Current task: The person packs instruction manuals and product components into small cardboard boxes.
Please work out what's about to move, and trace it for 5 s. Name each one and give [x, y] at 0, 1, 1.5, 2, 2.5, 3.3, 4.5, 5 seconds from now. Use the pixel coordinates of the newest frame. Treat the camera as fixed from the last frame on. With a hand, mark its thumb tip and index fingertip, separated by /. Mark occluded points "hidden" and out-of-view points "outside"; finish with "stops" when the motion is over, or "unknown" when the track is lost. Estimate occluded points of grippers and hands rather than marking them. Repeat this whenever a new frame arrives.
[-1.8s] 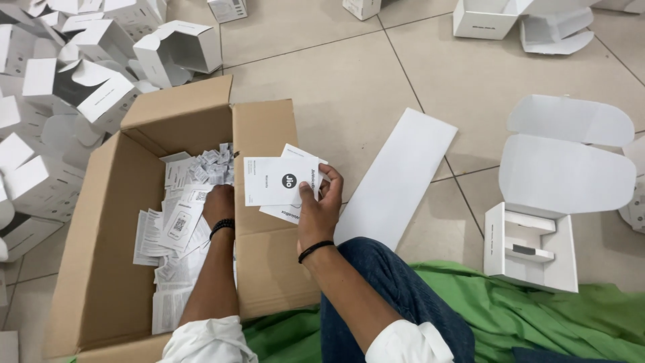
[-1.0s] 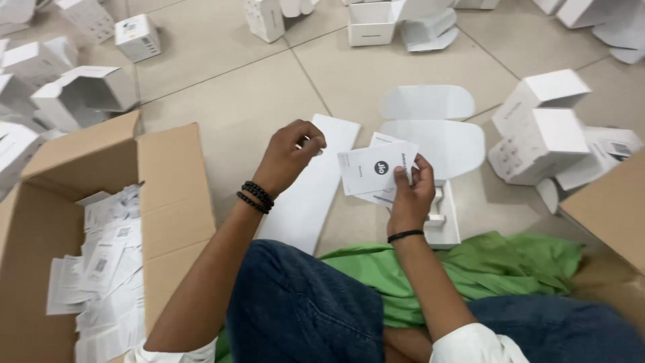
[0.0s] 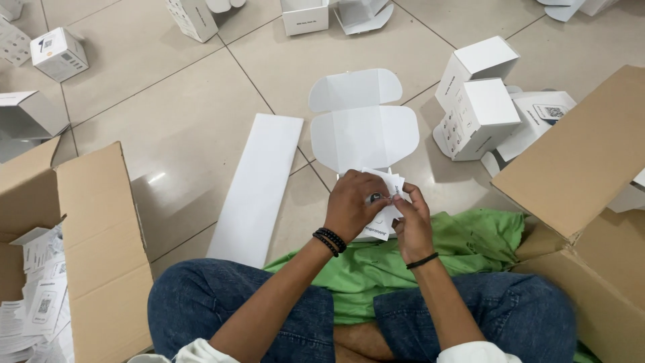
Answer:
bunch of Jio instruction leaflets: [383, 207] [392, 195] [383, 221] [383, 221] [373, 207] [368, 213] [373, 225] [373, 225]
slotted white cardboard insert: hidden [336, 148] [367, 188] [362, 193] [361, 167] [358, 159] [359, 188] [368, 190]
left hand: [387, 202]/[383, 195] [340, 185]/[336, 174] [359, 210]/[362, 210] [360, 216]/[360, 213] [358, 195]/[360, 181] [354, 185]/[354, 171] [352, 210]/[356, 200] [356, 201]/[361, 187]
right hand: [397, 197]/[395, 186] [411, 184]/[422, 174] [417, 193]/[425, 181] [417, 193]/[422, 181] [392, 214]/[388, 204] [378, 193]/[373, 194] [390, 205]/[390, 189] [384, 221]/[387, 198]

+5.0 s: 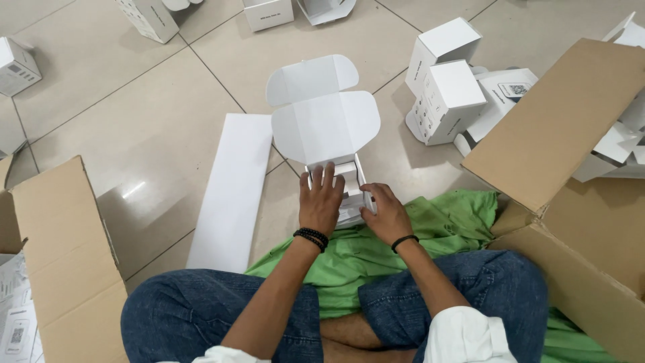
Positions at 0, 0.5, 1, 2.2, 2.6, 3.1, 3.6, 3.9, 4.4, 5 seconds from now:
white cardboard insert with printed icons: hidden outside outside [635, 164] outside [633, 212] [357, 208] [341, 203] [333, 175] [333, 164]
folded white cardboard insert: hidden outside outside [603, 210] [573, 215] stops
left hand: [332, 193]/[336, 178] [415, 178]/[421, 153] [576, 188]/[591, 161] [588, 193]/[592, 172] [599, 165]/[610, 133] [526, 203]/[519, 161] [361, 139]/[372, 118] [350, 161]/[360, 123] [320, 194]/[322, 142] [312, 186]/[319, 139]
right hand: [362, 210]/[363, 188] [449, 198]/[455, 178] [604, 203]/[626, 185] [587, 184]/[592, 159] outside [639, 205]/outside [399, 164]/[406, 118] [358, 162]/[352, 136] [364, 151]/[354, 154] [362, 143]/[357, 151]

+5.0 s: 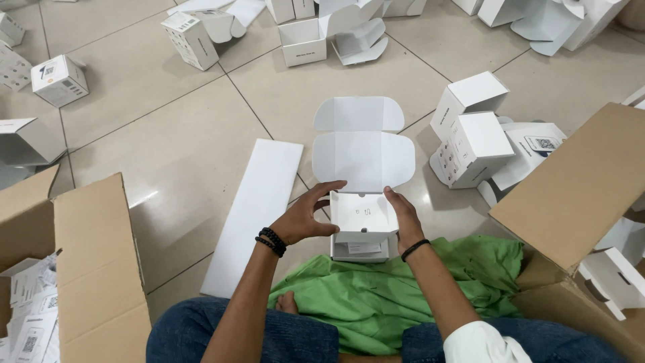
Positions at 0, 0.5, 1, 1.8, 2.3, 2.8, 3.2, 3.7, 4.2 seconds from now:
white product box with hinged lid: [360, 230] [360, 230] [360, 230] [360, 230] [347, 233] [348, 236] [351, 232] [351, 229] [347, 217]
white cardboard insert with printed icons: [363, 214] [366, 212] [357, 216] [350, 216] [346, 219] [347, 225] [352, 223] [357, 236] [352, 224]
left hand: [336, 231]/[346, 182] [337, 232]/[344, 187] [332, 236]/[335, 196] [324, 230]/[328, 194] [323, 230]/[330, 195] [320, 235]/[331, 204] [333, 242]/[339, 201] [352, 258]/[353, 210] [348, 240]/[346, 197]
right hand: [388, 188]/[379, 193] [390, 184]/[382, 190] [379, 187]/[374, 196] [378, 187]/[373, 195] [369, 197]/[371, 204] [365, 208]/[374, 212] [372, 205]/[379, 208] [368, 228]/[377, 212] [356, 244]/[377, 218]

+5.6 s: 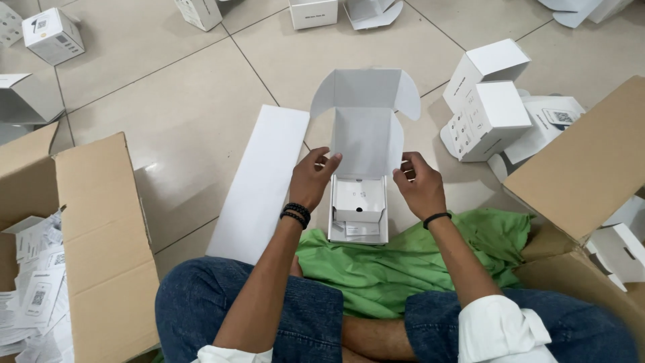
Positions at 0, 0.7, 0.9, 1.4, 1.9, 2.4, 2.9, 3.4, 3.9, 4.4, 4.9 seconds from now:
white product box with hinged lid: [359, 204] [362, 204] [362, 205] [357, 208] [358, 204] [357, 205] [355, 208] [363, 196] [109, 53] outside outside
left hand: [337, 156]/[325, 151] [340, 191]/[332, 190] [340, 195]/[332, 193] [301, 167]/[303, 155] [325, 162]/[334, 162] [328, 167]/[335, 166] [339, 214]/[338, 203] [349, 193]/[335, 175] [35, 62]/[77, 71] [146, 53]/[146, 52] [273, 172]/[260, 148]
right hand: [394, 171]/[400, 159] [387, 204]/[394, 204] [388, 205]/[395, 200] [425, 196]/[417, 179] [388, 209]/[400, 171] [383, 207]/[399, 174] [394, 207]/[378, 195] [391, 210]/[399, 183] [430, 205]/[417, 204] [410, 197]/[406, 201] [399, 210]/[390, 210]

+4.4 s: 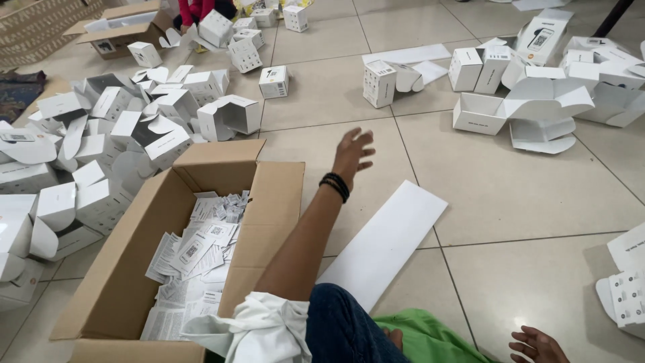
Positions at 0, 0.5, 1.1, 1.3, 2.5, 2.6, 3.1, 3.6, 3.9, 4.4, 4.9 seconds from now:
white product box with hinged lid: [627, 297] [627, 297] [627, 297] outside [489, 335] [483, 337] [507, 340] [510, 351] stops
brown carton of leaflets: [193, 250] [193, 250] [193, 250] [193, 250] [193, 250] [193, 250] [193, 250] [193, 250] [193, 250] [190, 266] [218, 238]
left hand: [369, 132]/[359, 129] [420, 246]/[410, 221] [499, 294]/[499, 258] [540, 325]/[543, 289] [479, 312]/[466, 293] [475, 311]/[466, 295] [491, 332]/[477, 314] [477, 313]/[471, 286] [311, 235]/[310, 222] [146, 286]/[129, 267] [228, 246]/[221, 231]
right hand: [537, 326]/[525, 328] [538, 337]/[520, 331] [543, 283]/[536, 276] [623, 281]/outside outside outside outside [473, 347]/[475, 333] [323, 290]/[321, 274] [231, 355]/[232, 345] [280, 318]/[263, 312]

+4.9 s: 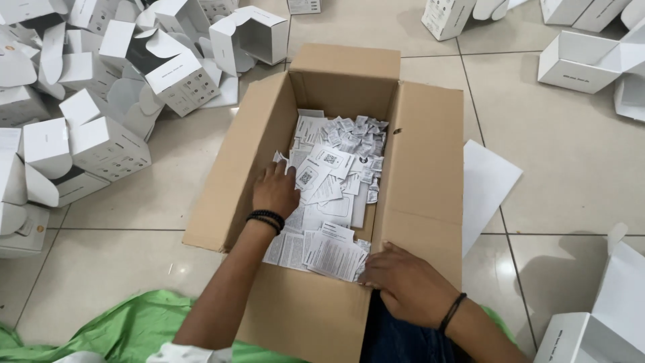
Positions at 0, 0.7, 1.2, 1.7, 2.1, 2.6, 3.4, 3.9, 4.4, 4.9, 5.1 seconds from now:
bunch of Jio instruction leaflets: hidden [332, 166] [357, 184] [374, 180] [353, 183] [377, 181] [370, 175] [397, 176] [576, 275] outside outside
small white sachet: hidden hidden hidden hidden hidden hidden hidden hidden [354, 150] outside hidden
left hand: [297, 190]/[290, 171] [321, 179]/[324, 171] [324, 208]/[314, 179] [302, 154]/[305, 157] [330, 168]/[330, 169] [326, 164]/[326, 161] [347, 165]/[345, 169] [350, 149]/[351, 155] [358, 154]/[350, 151] outside/[633, 330] outside
right hand: [390, 295]/[366, 283] [345, 195]/[373, 160] [361, 196]/[384, 160] [379, 195]/[375, 172] [354, 191]/[370, 187] [384, 184]/[382, 190] [363, 189]/[372, 181] [400, 188]/[414, 183] [578, 292]/[611, 279] outside outside

